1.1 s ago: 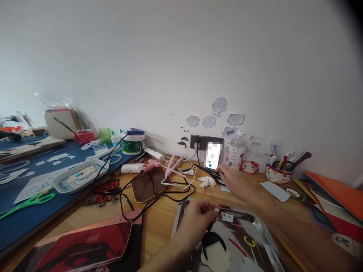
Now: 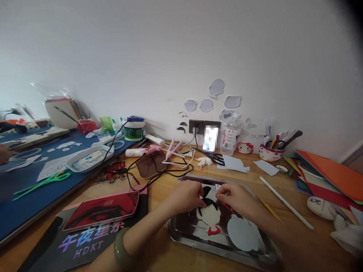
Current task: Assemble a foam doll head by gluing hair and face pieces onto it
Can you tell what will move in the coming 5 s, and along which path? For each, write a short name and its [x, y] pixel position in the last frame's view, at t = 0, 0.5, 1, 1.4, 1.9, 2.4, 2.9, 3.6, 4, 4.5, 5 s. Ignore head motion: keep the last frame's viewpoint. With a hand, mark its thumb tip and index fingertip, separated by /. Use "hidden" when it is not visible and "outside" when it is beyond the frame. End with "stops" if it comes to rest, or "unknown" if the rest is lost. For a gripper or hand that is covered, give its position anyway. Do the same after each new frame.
foam doll head with black hair: [210, 214] [210, 214] [210, 215] [210, 215] [213, 208] [211, 192] [214, 195] [214, 193] [214, 191] [215, 193] [216, 196]
small white foam piece: hidden hidden hidden hidden hidden [228, 175] [226, 183] [229, 183] [228, 180] [229, 181] [230, 183]
left hand: [205, 206]/[203, 198] [205, 211]/[200, 201] [205, 212]/[201, 198] [206, 215]/[202, 201] [214, 207]/[207, 198] [218, 184]/[215, 180] [221, 186]/[218, 181] [221, 184]/[220, 173] [221, 182]/[219, 173] [223, 186]/[220, 176] [226, 190]/[225, 182]
right hand: [219, 195]/[218, 200] [217, 204]/[215, 209] [220, 205]/[216, 207] [220, 205]/[216, 209] [219, 197]/[219, 200] [228, 176]/[228, 179] [233, 187]/[229, 188] [238, 185]/[232, 186] [234, 185]/[232, 185] [232, 180]/[227, 178] [233, 182]/[231, 182]

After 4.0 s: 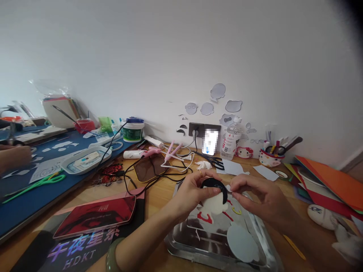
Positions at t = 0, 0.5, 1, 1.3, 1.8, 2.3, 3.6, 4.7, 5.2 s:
foam doll head with black hair: [214, 198] [215, 200] [217, 203] [218, 204] [213, 198] [214, 195] [218, 190] [271, 162] [297, 160]
small white foam piece: [229, 187] [230, 188] [231, 190] [230, 189] [227, 188] [224, 184] [230, 180] hidden hidden
left hand: [222, 190]/[219, 180] [224, 194]/[221, 183] [227, 198]/[226, 189] [228, 198]/[226, 190] [222, 193]/[221, 180] [221, 188]/[215, 180] [216, 179]/[220, 183] [229, 172]/[228, 171] unknown
right hand: [235, 192]/[233, 193] [233, 188]/[228, 185] [234, 189]/[232, 189] [232, 193]/[231, 191] [225, 193]/[224, 193] [224, 188]/[222, 188] [227, 183]/[227, 185] [283, 158]/[284, 160] [311, 158]/[313, 158]

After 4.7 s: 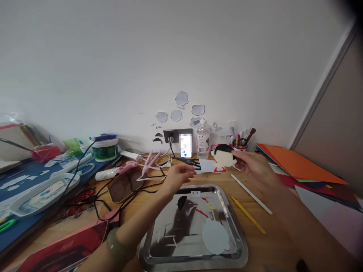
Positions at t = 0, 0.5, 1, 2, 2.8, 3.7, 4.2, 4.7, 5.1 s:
foam doll head with black hair: [223, 156] [242, 150] [238, 153] [190, 196] [191, 197] [188, 199] [188, 200] [189, 202] [186, 203]
small white foam piece: hidden hidden hidden [196, 180] [196, 181] [193, 183] [193, 185] [193, 186] [191, 187]
right hand: [232, 151]/[233, 152] [252, 146]/[253, 146] [247, 148]/[247, 150] [191, 184]/[193, 188] [192, 185]/[194, 190] [189, 186]/[190, 191] [189, 188]/[190, 192] [189, 192]/[192, 196] [188, 192]/[191, 199]

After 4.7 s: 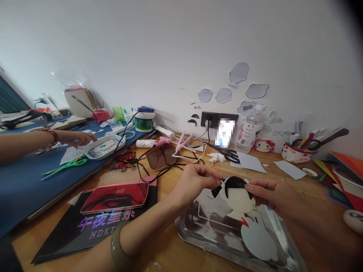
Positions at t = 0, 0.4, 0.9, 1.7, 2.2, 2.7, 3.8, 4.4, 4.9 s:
foam doll head with black hair: [239, 196] [236, 197] [238, 195] [238, 192] [236, 192] [236, 192] [233, 190] stops
small white foam piece: [222, 183] [221, 180] [223, 178] [223, 176] [223, 175] stops
left hand: [222, 183]/[223, 179] [222, 182]/[220, 177] [225, 178]/[223, 176] [226, 180]/[224, 178] [225, 178]/[223, 179] [226, 178]/[225, 178] [225, 176]/[222, 168] [224, 177]/[224, 168] [225, 177]/[224, 171]
right hand: [244, 187]/[242, 191] [242, 186]/[242, 194] [244, 183]/[246, 193] [245, 181]/[244, 189] [243, 181]/[242, 188] [242, 181]/[243, 189] [244, 181]/[236, 180] stops

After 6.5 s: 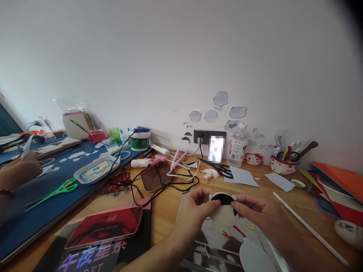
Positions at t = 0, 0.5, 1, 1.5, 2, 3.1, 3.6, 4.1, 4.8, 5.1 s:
foam doll head with black hair: [223, 212] [218, 219] [211, 212] [214, 214] stops
small white foam piece: [234, 197] [227, 202] [218, 195] [220, 197] [222, 197] hidden hidden hidden hidden hidden
small white foam piece: [210, 196] [204, 202] hidden hidden hidden hidden hidden hidden hidden hidden
short red foam strip: hidden hidden [239, 215] [237, 214] [226, 200] stops
left hand: [222, 201]/[216, 199] [222, 201]/[221, 209] [214, 196]/[213, 203] [216, 198]/[215, 204] [216, 198]/[217, 204] [218, 198]/[219, 204] [218, 199]/[220, 207] [218, 200]/[220, 205] [217, 197]/[219, 204] [217, 197]/[218, 205]
right hand: [230, 203]/[226, 202] [225, 207]/[225, 215] [243, 208]/[241, 210] [239, 209]/[241, 214] [234, 199]/[230, 189] [232, 204]/[226, 201] [231, 203]/[227, 203] [233, 194]/[229, 196] [233, 193]/[229, 202] [232, 194]/[227, 203]

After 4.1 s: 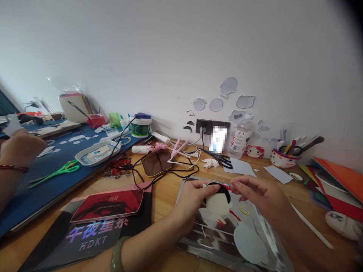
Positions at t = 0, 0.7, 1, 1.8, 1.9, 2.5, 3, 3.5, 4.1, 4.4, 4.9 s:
foam doll head with black hair: [217, 201] [217, 199] [217, 199] [214, 196] [213, 195] [213, 199] [207, 192] stops
short red foam strip: [226, 186] [227, 186] [227, 186] [224, 183] [223, 182] [224, 187] [225, 194] [230, 210] [230, 204] [232, 207] [232, 207]
left hand: [220, 187]/[221, 192] [219, 184]/[220, 191] [219, 184]/[219, 192] [215, 182]/[215, 187] [214, 181]/[213, 186] [216, 185]/[215, 190] [211, 179]/[208, 186] stops
right hand: [236, 181]/[231, 184] [235, 181]/[229, 190] [234, 182]/[228, 190] [238, 185]/[229, 185] [235, 186]/[228, 188] [227, 189]/[223, 193] [227, 197]/[225, 205] [238, 210]/[238, 211] [238, 200]/[238, 207] [242, 202]/[241, 205] [239, 207]/[237, 211]

